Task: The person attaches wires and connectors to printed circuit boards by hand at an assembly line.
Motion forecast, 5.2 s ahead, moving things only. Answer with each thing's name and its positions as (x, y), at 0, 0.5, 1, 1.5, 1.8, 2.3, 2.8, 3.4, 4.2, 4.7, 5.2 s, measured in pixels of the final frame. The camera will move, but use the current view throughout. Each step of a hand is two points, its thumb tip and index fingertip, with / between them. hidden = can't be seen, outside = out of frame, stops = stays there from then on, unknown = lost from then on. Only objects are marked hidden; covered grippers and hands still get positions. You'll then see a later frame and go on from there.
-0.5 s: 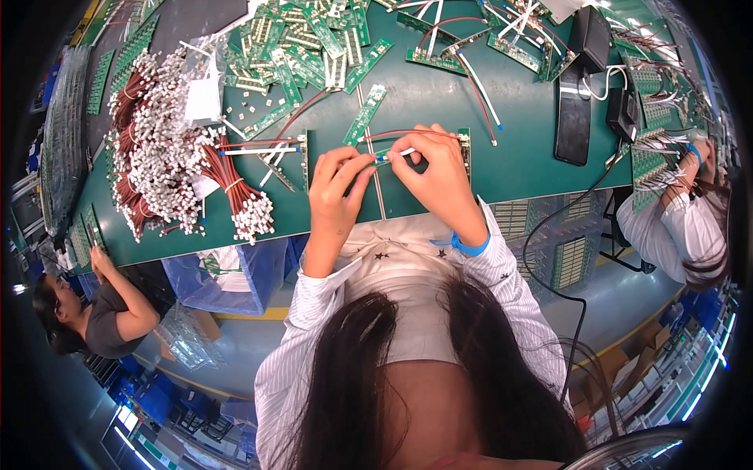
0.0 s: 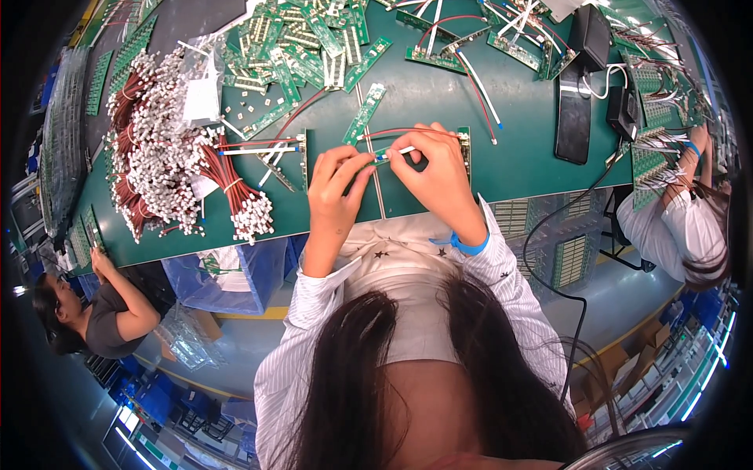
green circuit board with red wire and white ribbon cable: (465, 152) (465, 152) (464, 152) (466, 153) (454, 146) (458, 158) (465, 157) (465, 159) (465, 139) (463, 137) (454, 137)
left hand: (370, 170)/(368, 156) (370, 171)/(368, 156) (369, 172)/(372, 157) (367, 180)/(380, 157) (369, 176)/(374, 157) (373, 170)/(369, 150) (379, 172)/(371, 143) (381, 170)/(379, 154) (378, 160)/(363, 158) (381, 157)/(364, 155) (364, 154)/(361, 150)
right hand: (395, 156)/(403, 156) (395, 155)/(403, 156) (394, 153)/(403, 156) (395, 153)/(404, 154) (409, 174)/(411, 161) (467, 137)/(465, 119) (471, 165)/(475, 154) (485, 161)/(485, 138) (425, 154)/(437, 155) (426, 153)/(433, 155) (419, 160)/(419, 158)

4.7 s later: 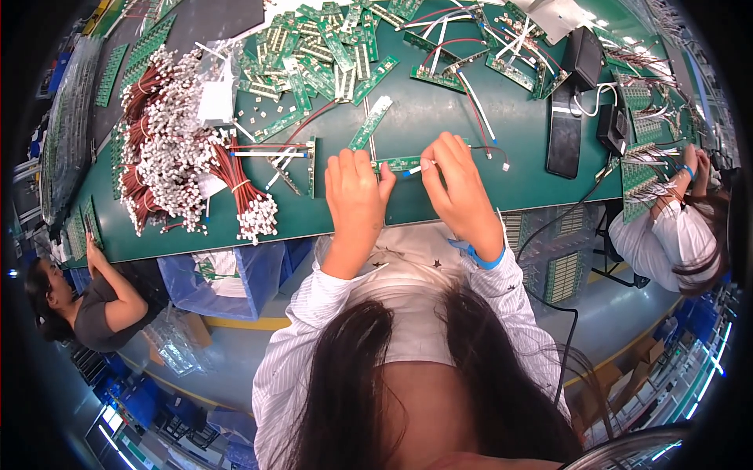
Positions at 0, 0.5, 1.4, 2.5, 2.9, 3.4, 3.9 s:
green circuit board with red wire and white ribbon cable: (461, 150) (453, 150) (467, 193) (444, 228) (444, 199) (446, 202) (390, 172)
left hand: (383, 168)/(368, 165) (369, 164)/(366, 159) (418, 213)/(455, 183) (420, 220)/(412, 189) (418, 223)/(409, 186) (417, 204)/(417, 157) (352, 147)/(365, 112)
right hand: (427, 164)/(433, 167) (420, 171)/(419, 169) (455, 226)/(426, 196) (441, 254)/(386, 218) (437, 258)/(377, 210) (424, 237)/(355, 171) (371, 184)/(283, 130)

